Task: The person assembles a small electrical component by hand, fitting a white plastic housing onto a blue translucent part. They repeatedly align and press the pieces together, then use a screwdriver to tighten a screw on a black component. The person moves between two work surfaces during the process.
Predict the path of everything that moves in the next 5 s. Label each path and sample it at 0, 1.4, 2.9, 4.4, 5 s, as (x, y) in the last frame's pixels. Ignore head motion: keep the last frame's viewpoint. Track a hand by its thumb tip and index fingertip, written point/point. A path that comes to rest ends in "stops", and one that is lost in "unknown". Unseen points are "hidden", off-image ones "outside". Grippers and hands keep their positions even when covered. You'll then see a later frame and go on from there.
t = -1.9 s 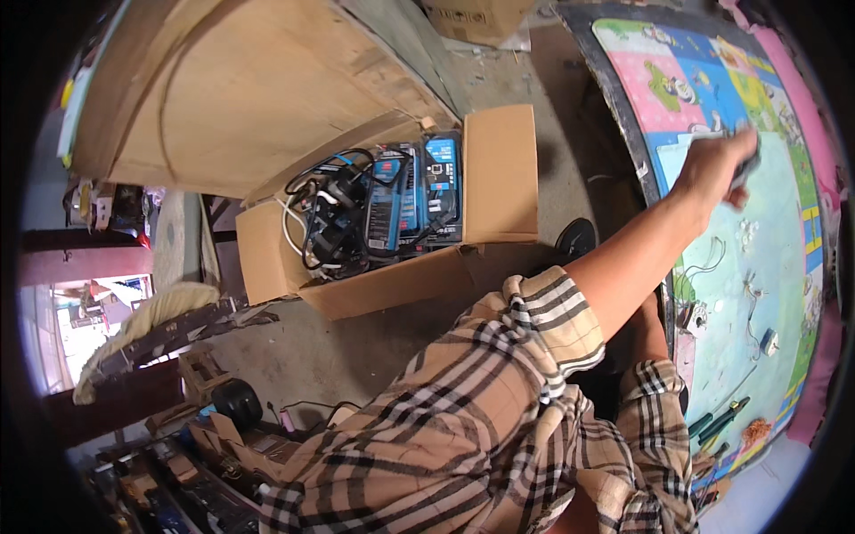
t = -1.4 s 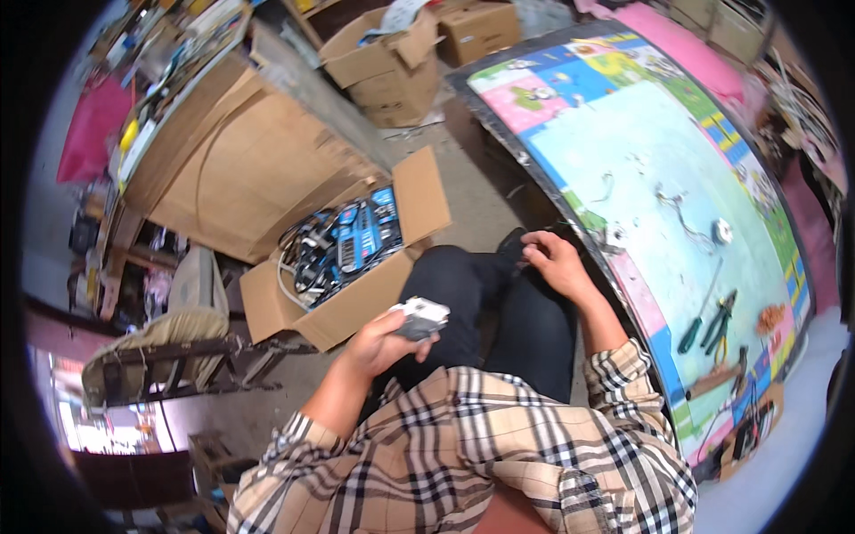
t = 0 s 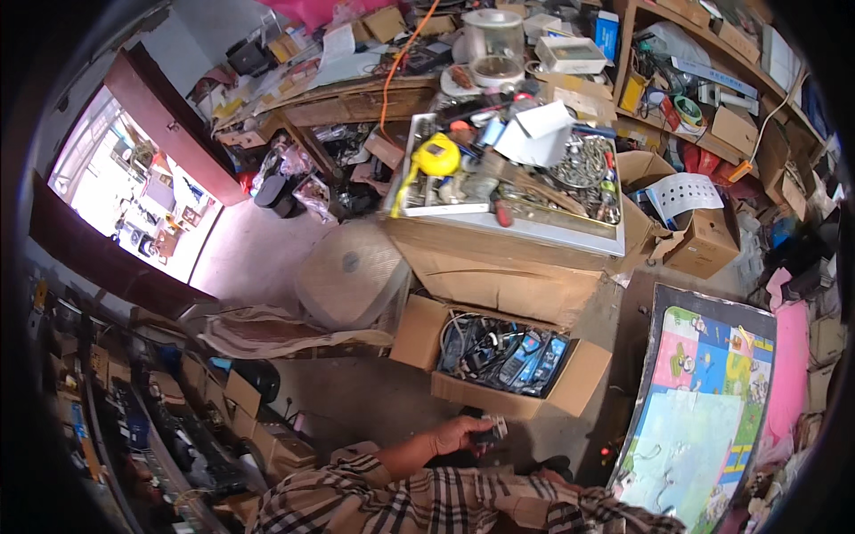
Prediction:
small white and black electrical component: (493, 430) (256, 412) (215, 259) (334, 134) (354, 131)
left hand: (488, 423)/(498, 434) (240, 408)/(255, 401) (212, 248)/(221, 259) (324, 140)/(343, 127) (345, 139)/(362, 120)
right hand: (535, 482)/(537, 479) (283, 355)/(272, 332) (261, 329)/(277, 325) (349, 134)/(362, 130) (381, 124)/(389, 115)

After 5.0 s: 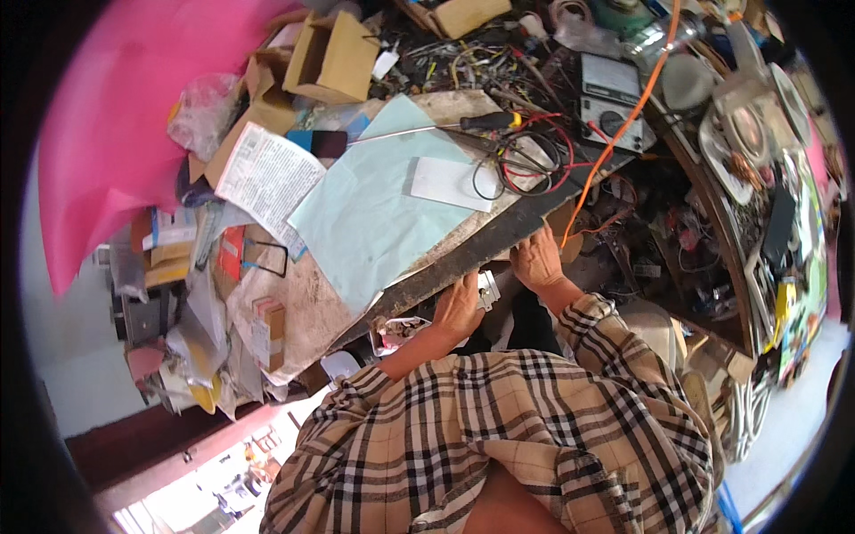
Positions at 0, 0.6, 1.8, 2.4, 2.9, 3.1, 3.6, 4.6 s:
small white and black electrical component: (485, 288) (497, 273) (337, 225) (325, 207) (489, 311) (477, 307) (473, 264) (500, 300)
long screwdriver with black and yellow handle: (454, 125) (454, 125) (487, 181) (489, 233) (481, 125) (473, 149) stops
wooden desk drawer with tools: (542, 186) (542, 186) (542, 186) (542, 186) (542, 186) (542, 186) (542, 186) (550, 223)
left hand: (480, 309)/(474, 263) (491, 291)/(480, 257) (314, 228)/(331, 211) (300, 207)/(313, 196) (496, 331)/(486, 290) (478, 325)/(470, 284) (472, 280)/(467, 243) (499, 315)/(496, 278)
right hand: (515, 245)/(513, 222) (515, 246)/(510, 233) (572, 202)/(569, 180) (556, 267)/(551, 245) (519, 125)/(512, 114) (538, 174)/(536, 158) (517, 239)/(523, 233) (528, 245)/(526, 242)

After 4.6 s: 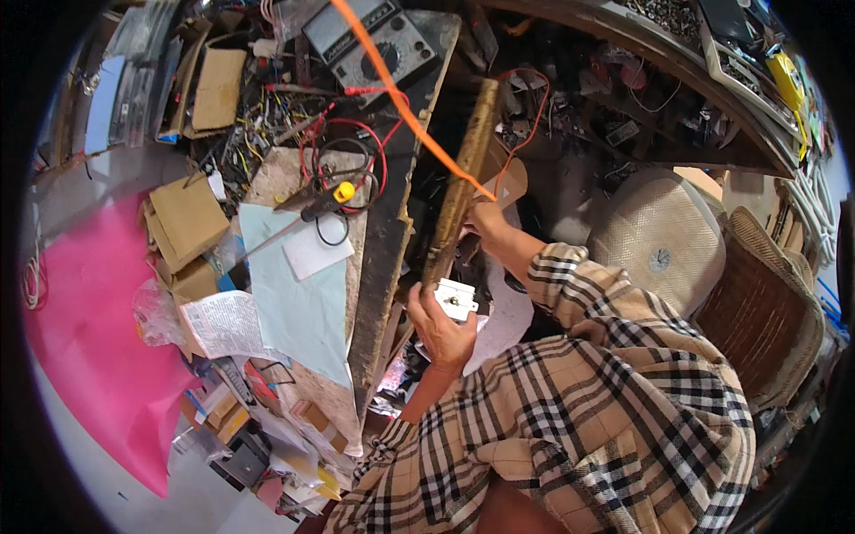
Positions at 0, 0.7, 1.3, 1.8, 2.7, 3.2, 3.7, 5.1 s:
small white and black electrical component: (454, 299) (465, 314) (448, 334) (449, 328) (455, 317) (459, 319) (467, 321) (494, 344)
short screwdriver with dark green handle: hidden hidden (464, 105) (483, 216) (500, 265) (496, 268) (496, 267) (471, 264)
wooden desk drawer with tools: (461, 180) (446, 227) stops
left hand: (465, 311)/(433, 284) (483, 321)/(441, 299) (467, 342)/(425, 321) (468, 345)/(437, 305) (473, 345)/(447, 278) (475, 346)/(447, 283) (481, 347)/(453, 285) (496, 367)/(487, 305)
right hand: (471, 206)/(466, 205) (535, 214)/(539, 211) (500, 142)/(490, 137) (514, 204)/(504, 197) (517, 249)/(506, 262) (514, 256)/(502, 261) (514, 262)/(503, 257) (481, 288)/(462, 251)

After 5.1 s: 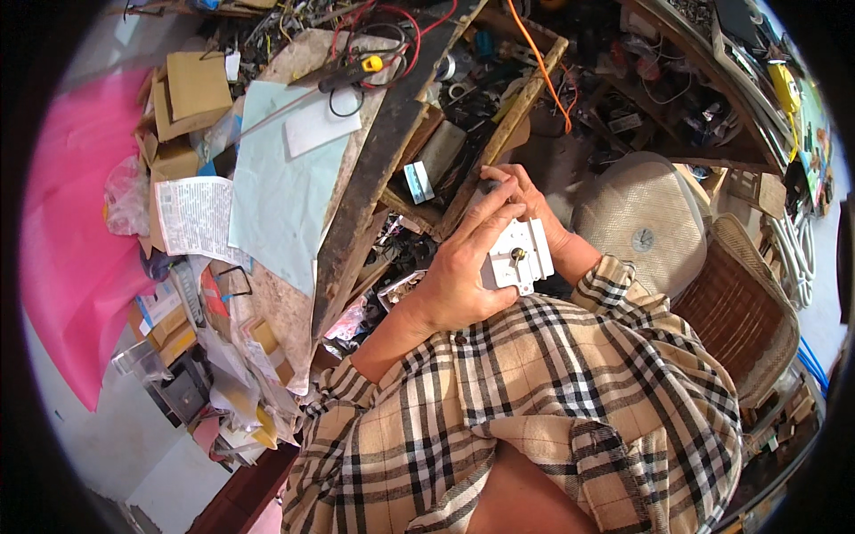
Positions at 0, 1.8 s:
small white and black electrical component: (520, 254) (467, 245)
left hand: (513, 285)/(524, 204) (482, 270)/(457, 216)
right hand: (494, 214)/(485, 169) (531, 101)/(527, 101)

